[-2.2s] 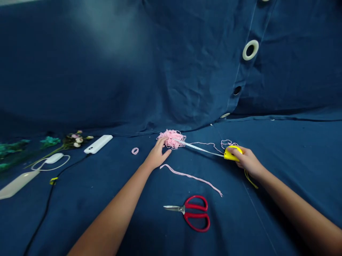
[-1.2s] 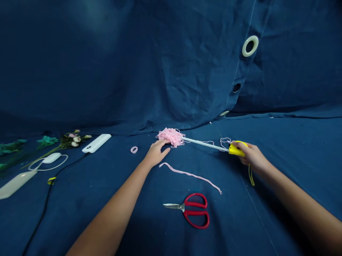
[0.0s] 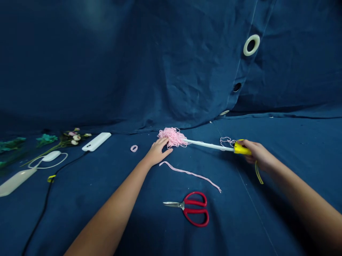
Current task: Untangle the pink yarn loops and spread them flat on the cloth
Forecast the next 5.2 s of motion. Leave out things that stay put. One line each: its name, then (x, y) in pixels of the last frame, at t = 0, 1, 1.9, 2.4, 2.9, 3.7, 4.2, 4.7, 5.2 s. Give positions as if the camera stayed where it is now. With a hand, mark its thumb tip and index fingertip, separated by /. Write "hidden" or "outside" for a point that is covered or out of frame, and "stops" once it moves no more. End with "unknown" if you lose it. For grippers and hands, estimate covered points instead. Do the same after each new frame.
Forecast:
tangled pink yarn bundle: (173, 137) (177, 127) (175, 130) (170, 117) (184, 131) (179, 127) (182, 115) (186, 135) (185, 138)
yellow tape measure: (242, 148) (237, 145) (234, 146) (237, 145) (233, 148) (231, 147) (239, 144) (232, 146) (244, 145)
left hand: (172, 150)/(171, 140) (165, 143)/(162, 134) (165, 143)/(163, 135) (165, 143)/(163, 139) stops
right hand: (235, 142)/(238, 147) (237, 136)/(239, 146) (230, 143)/(229, 142) (234, 139)/(234, 146) (231, 139)/(234, 148) (225, 149)/(227, 142) (233, 143)/(235, 138) (226, 147)/(229, 142) (236, 144)/(238, 142)

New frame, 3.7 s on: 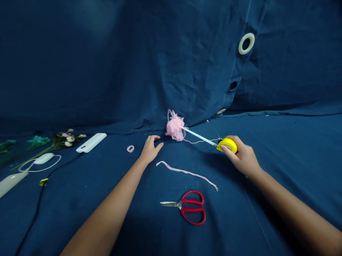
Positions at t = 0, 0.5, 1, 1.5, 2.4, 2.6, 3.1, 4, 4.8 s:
tangled pink yarn bundle: (175, 127) (179, 114) (182, 134) (182, 137) (184, 139) (186, 140) (180, 136) (189, 137) (185, 135)
yellow tape measure: (228, 146) (235, 143) (229, 145) (240, 144) (241, 144) (267, 138) (231, 147) (272, 138) (233, 144)
right hand: (222, 148)/(224, 141) (229, 141)/(232, 137) (223, 146)/(226, 141) (232, 143)/(234, 140) (232, 145)/(235, 141) (256, 139)/(258, 137) (223, 147)/(225, 144) (261, 137)/(262, 136) (228, 144)/(229, 140)

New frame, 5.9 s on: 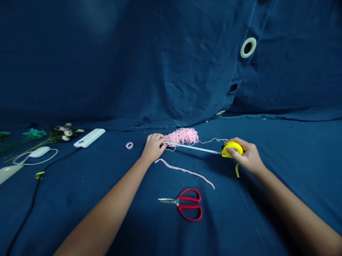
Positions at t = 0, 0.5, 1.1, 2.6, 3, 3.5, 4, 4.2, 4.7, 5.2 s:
tangled pink yarn bundle: (182, 136) (179, 137) (175, 136) (171, 135) stops
yellow tape measure: (232, 149) (239, 148) (259, 139) (265, 145) stops
short twisted pink yarn strand: (186, 171) (186, 171) (186, 171) (186, 171) (186, 171) (186, 171) (184, 172) (185, 168) (183, 166) (182, 164)
left hand: (165, 143)/(169, 142) (162, 139)/(163, 139) (160, 135)/(158, 130) (168, 148)/(169, 148) (157, 157)/(157, 156) (157, 151)/(158, 141) (153, 148)/(146, 140) (163, 158)/(166, 151) (169, 166)/(168, 165) (167, 164)/(166, 166)
right hand: (227, 149)/(226, 147) (235, 145)/(234, 146) (259, 137)/(258, 137) (211, 145)/(209, 142) (211, 145)/(212, 143) (193, 175)/(192, 175) (195, 174)/(195, 177) (197, 167)/(196, 172) (197, 163)/(194, 162) (201, 161)/(197, 159)

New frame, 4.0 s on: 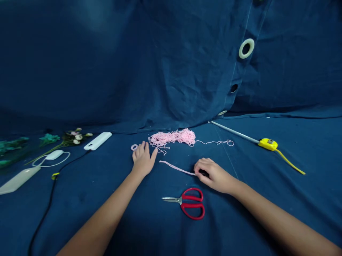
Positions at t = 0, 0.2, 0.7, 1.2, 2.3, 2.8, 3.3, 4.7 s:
short twisted pink yarn strand: (186, 172) (187, 168) (186, 166) (184, 164) (184, 161) stops
left hand: (156, 149)/(150, 142) (166, 158)/(169, 152) (172, 166)/(171, 165) (170, 164)/(169, 166) (164, 160)/(168, 160) (159, 152)/(161, 154) (186, 140)/(185, 134) (181, 141)/(179, 136)
right hand: (197, 174)/(197, 177) (198, 167)/(198, 172) (199, 163)/(196, 162) (202, 161)/(199, 159) (207, 159)/(203, 159) (214, 151)/(211, 153) (188, 143)/(189, 142) (197, 137)/(195, 136)

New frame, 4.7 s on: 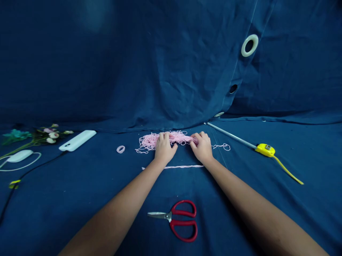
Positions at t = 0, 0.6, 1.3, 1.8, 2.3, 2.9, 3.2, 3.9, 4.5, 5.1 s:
left hand: (174, 144)/(173, 138) (180, 146)/(182, 135) (172, 141)/(172, 136) (180, 145)/(184, 138) (168, 138)/(170, 135) (178, 144)/(178, 135) (174, 144)/(175, 143) (182, 149)/(185, 142) (175, 143)/(169, 128) (180, 143)/(179, 128)
right hand: (192, 141)/(191, 139) (183, 147)/(181, 138) (196, 136)/(193, 135) (187, 145)/(184, 144) (195, 141)/(191, 140) (188, 145)/(189, 144) (195, 138)/(194, 139) (185, 147)/(184, 135) (192, 141)/(198, 128) (184, 146)/(182, 133)

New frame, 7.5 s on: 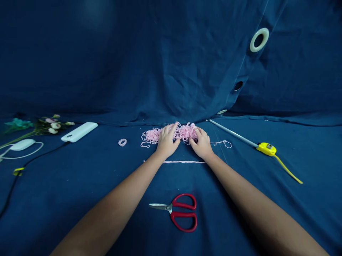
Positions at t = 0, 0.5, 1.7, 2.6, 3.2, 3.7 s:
left hand: (178, 138)/(179, 125) (185, 145)/(184, 140) (182, 141)/(184, 136) (173, 135)/(171, 126) (177, 136)/(174, 120) (177, 134)/(178, 136)
right hand: (191, 139)/(192, 130) (190, 141)/(188, 139) (192, 138)/(190, 137) (193, 136)/(194, 125) (188, 140)/(191, 123) (184, 144)/(184, 128)

